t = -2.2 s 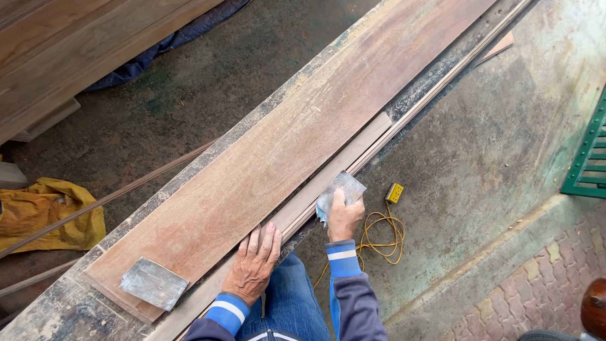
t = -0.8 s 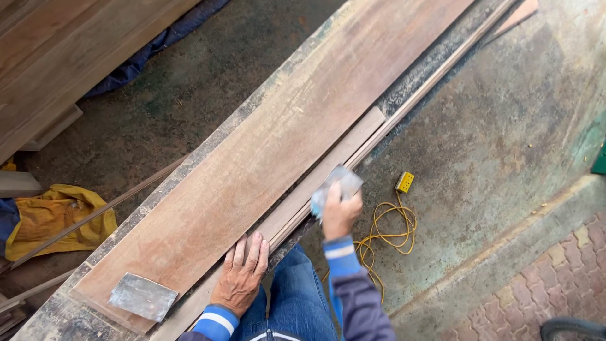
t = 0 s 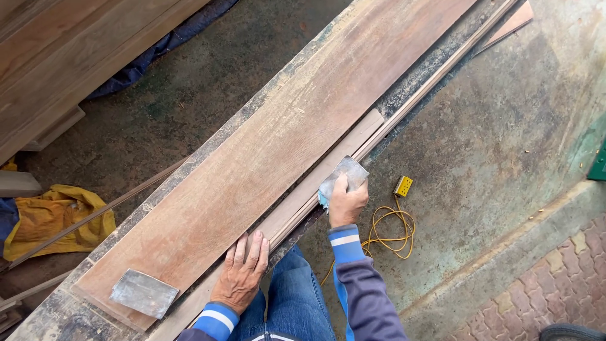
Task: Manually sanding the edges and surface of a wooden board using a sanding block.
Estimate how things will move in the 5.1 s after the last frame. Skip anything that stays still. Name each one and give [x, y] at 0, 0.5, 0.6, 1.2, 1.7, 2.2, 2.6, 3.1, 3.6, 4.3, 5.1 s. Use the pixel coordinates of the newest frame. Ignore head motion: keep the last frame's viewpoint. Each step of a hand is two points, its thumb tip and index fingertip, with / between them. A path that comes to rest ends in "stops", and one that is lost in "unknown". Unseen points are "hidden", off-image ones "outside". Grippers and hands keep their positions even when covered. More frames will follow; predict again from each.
folded blue-gray sandpaper: [343, 180] [321, 201] [311, 212] [339, 185] [325, 199] [316, 219] [320, 205] [385, 185] [360, 182] [287, 218] [287, 225]
gray rectangular sanding block: [144, 293] [144, 293] [144, 293] [144, 293] [144, 293] [144, 293] [144, 293] [144, 293] [144, 293] [159, 229] [189, 235]
left hand: [257, 268]/[265, 240] [256, 267]/[264, 240] [256, 266]/[264, 240] [256, 268]/[265, 241] [259, 268]/[265, 242] [258, 269]/[266, 242] [257, 269]/[265, 243] [257, 271]/[266, 244] [259, 269]/[266, 243] [255, 275]/[222, 255] [190, 253]/[187, 231]
right hand: [339, 181]/[343, 176] [330, 193]/[338, 184] [318, 203]/[325, 192] [335, 185]/[341, 179] [328, 196]/[334, 186] [323, 209]/[331, 201] [328, 198]/[333, 189] [397, 176]/[411, 160] [366, 197]/[366, 183] [285, 237]/[283, 222] [285, 242]/[285, 228]

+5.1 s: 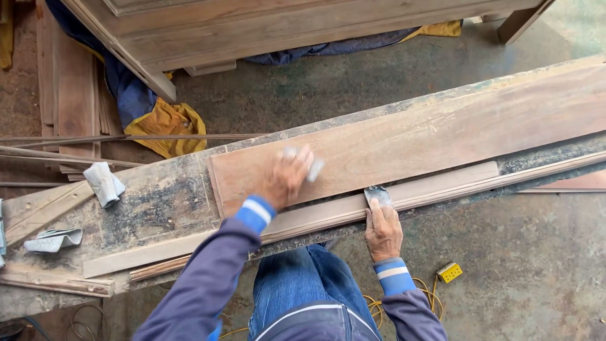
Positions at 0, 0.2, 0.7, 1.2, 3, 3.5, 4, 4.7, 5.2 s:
folded blue-gray sandpaper: [377, 198] [377, 195] [348, 209] [364, 202] [431, 185] [442, 180] [444, 187] [431, 186] [391, 196]
gray rectangular sanding block: [303, 164] [297, 231] [319, 231] [319, 231] hidden hidden hidden [314, 238] [312, 236]
left hand: [300, 175]/[310, 157] [291, 239]/[307, 220] [306, 233]/[331, 217] [304, 233]/[328, 217] unknown
right hand: [367, 211]/[374, 199] [367, 206]/[373, 195] [346, 219]/[352, 203] [367, 207]/[367, 193] [430, 197]/[427, 187] [443, 190]/[444, 180] [448, 195]/[441, 185] [427, 192]/[420, 180] [390, 205]/[386, 195]

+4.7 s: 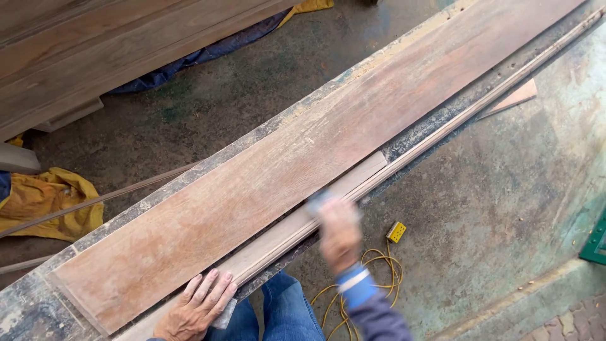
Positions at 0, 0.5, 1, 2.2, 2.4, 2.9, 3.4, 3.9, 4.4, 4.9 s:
folded blue-gray sandpaper: [327, 207] [289, 234] [325, 206] [363, 171] [272, 247] [317, 210] [141, 336] [165, 311] [199, 282] [226, 261]
gray rectangular sanding block: [222, 312] [218, 312] [219, 310] [223, 303] [226, 306] outside outside outside outside outside
left hand: [215, 307]/[231, 283] [212, 307]/[231, 281] [218, 304]/[230, 283] [214, 303]/[233, 277] [215, 301]/[236, 278] outside/[182, 312] outside outside/[136, 340] stops
right hand: [325, 215]/[315, 204] [291, 244]/[283, 235] [329, 216]/[329, 204] [354, 191]/[353, 179] [275, 260]/[273, 247] [320, 223]/[320, 212] outside/[139, 337] [173, 316]/[165, 306] [205, 292]/[198, 282] [221, 275]/[211, 267]

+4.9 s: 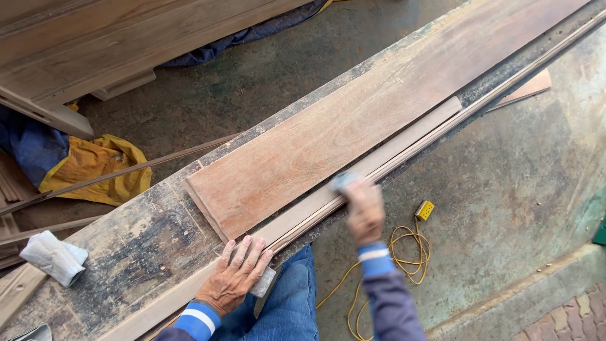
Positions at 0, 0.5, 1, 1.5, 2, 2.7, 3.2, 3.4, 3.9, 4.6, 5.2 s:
folded blue-gray sandpaper: [347, 183] [366, 169] [411, 142] [432, 132] [436, 131] [395, 162] [390, 167] [454, 121] [449, 123] [441, 129] [463, 114]
gray rectangular sanding block: [261, 279] [260, 281] [288, 266] [313, 251] [337, 238] [355, 223] stops
left hand: [252, 274]/[269, 249] [251, 274]/[269, 251] [258, 263]/[263, 255] unknown
right hand: [341, 195]/[332, 188] [360, 179]/[355, 171] [406, 152]/[402, 144] [430, 144]/[431, 134] [435, 143]/[438, 132] [404, 167]/[401, 156] [406, 169]/[403, 159] [443, 135]/[439, 127] [438, 137]/[436, 129] [444, 139]/[446, 129] [456, 133]/[457, 122]

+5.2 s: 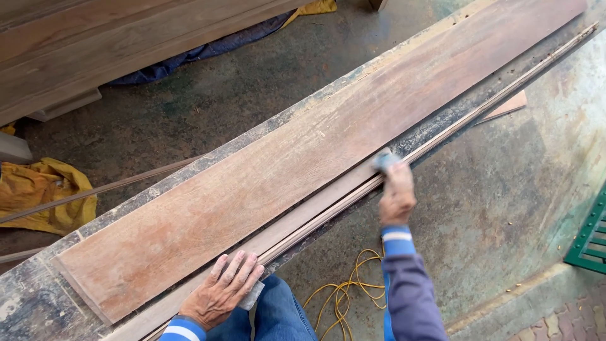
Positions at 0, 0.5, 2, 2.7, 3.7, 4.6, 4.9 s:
folded blue-gray sandpaper: [386, 162] [374, 164] [394, 160] [405, 161] [400, 161] [396, 165] [397, 166]
right hand: [380, 183]/[379, 171] [383, 177]/[386, 166] [388, 180]/[387, 170] [397, 179]/[399, 169] [394, 178]/[398, 168] [390, 180]/[393, 170] [391, 179]/[393, 170]

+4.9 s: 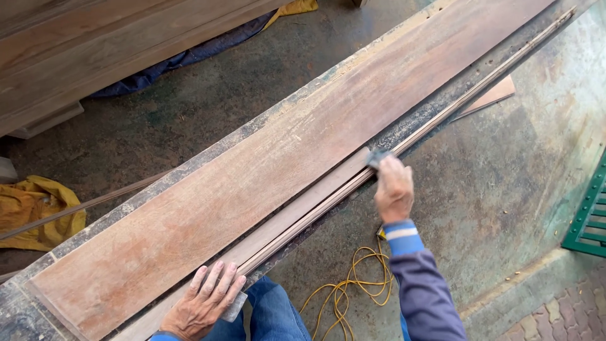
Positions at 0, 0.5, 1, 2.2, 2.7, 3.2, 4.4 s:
folded blue-gray sandpaper: [382, 160] [376, 163] [375, 156] [355, 177] [358, 178] [346, 187] [397, 160]
right hand: [376, 174]/[377, 165] [378, 173]/[380, 162] [373, 170]/[371, 160] [351, 193]/[351, 181] [352, 191]/[355, 182] [334, 206]/[335, 193] [390, 170]/[392, 162]

